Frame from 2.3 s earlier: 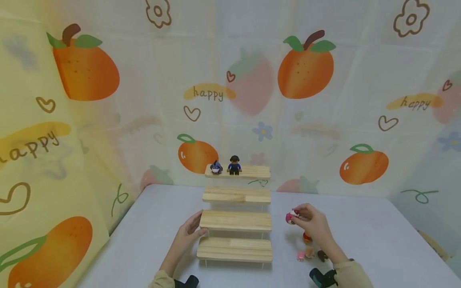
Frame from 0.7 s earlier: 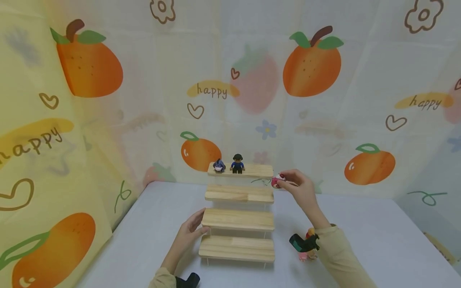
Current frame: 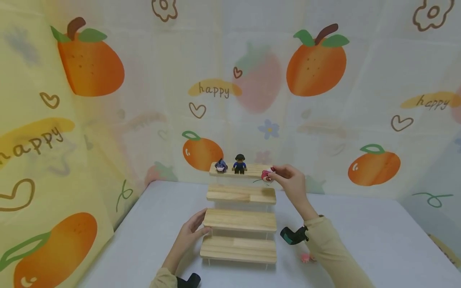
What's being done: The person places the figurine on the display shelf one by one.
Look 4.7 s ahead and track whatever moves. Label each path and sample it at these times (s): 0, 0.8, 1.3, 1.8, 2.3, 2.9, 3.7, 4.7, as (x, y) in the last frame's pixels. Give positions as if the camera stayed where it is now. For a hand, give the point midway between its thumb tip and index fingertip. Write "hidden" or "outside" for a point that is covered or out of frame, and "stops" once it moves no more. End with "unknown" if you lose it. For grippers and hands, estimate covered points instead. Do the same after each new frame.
pink bear cake figurine: (267, 175) (260, 170) (260, 170) (256, 168) stops
right hand: (269, 172) (258, 165) (257, 166) (254, 163) (253, 161) (254, 160) (265, 169) (274, 180)

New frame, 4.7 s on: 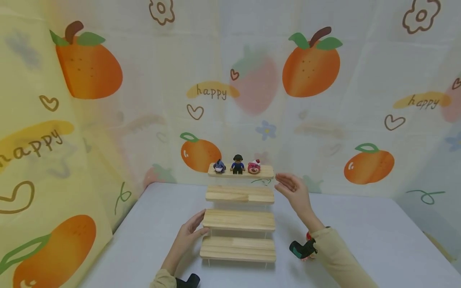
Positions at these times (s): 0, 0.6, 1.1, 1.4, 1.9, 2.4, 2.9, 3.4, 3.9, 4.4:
right hand: (272, 180) (280, 189) (295, 206) (297, 216) (295, 228) (295, 237) (293, 245) (295, 250) (296, 252) (294, 249)

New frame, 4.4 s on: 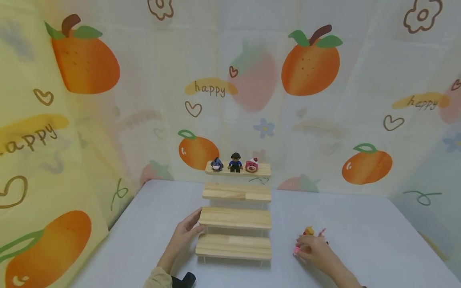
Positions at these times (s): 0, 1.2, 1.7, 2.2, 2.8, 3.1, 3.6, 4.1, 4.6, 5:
small light pink figurine: (296, 250) (298, 240) (297, 235) (295, 230) (290, 218) (287, 211) (282, 202) (279, 191) (277, 182) (273, 175)
right hand: (291, 248) (291, 238) (290, 233) (287, 228) (286, 217) (284, 211) (277, 201) (274, 190) (271, 182) (268, 175)

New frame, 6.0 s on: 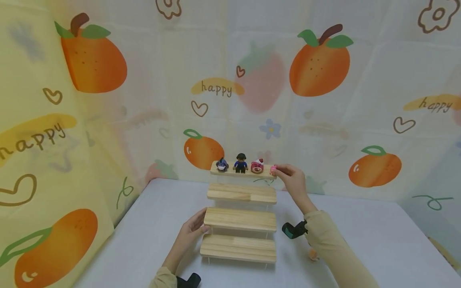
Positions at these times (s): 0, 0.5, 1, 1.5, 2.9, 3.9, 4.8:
right hand: (271, 169) (270, 167) (269, 167) (269, 167) (288, 179) (305, 212) (310, 232)

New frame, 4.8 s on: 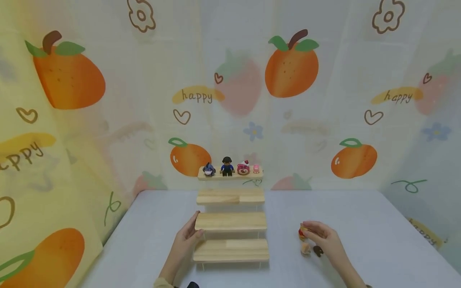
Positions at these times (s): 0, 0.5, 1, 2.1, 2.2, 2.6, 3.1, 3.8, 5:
small beige figurine: (305, 249) (305, 249) (305, 249) (303, 250) (302, 249) (294, 248) (294, 247) (293, 249) (294, 245)
right hand: (298, 226) (300, 235) (296, 240) (296, 248) (297, 248) (295, 251) (291, 249) (286, 245) (286, 241)

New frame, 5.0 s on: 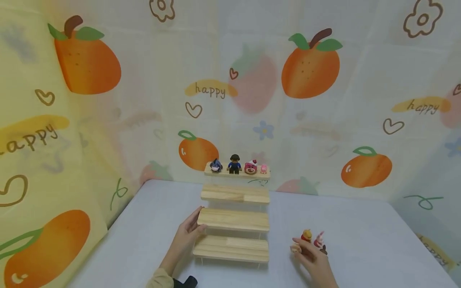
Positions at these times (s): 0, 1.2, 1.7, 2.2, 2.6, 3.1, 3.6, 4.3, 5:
small beige figurine: (295, 250) (293, 256) (298, 249) (300, 244) (304, 236) (300, 228) (292, 218) (282, 203) (269, 200)
right hand: (288, 245) (286, 250) (291, 244) (296, 241) (299, 233) (295, 225) (288, 214) (278, 200) (266, 198)

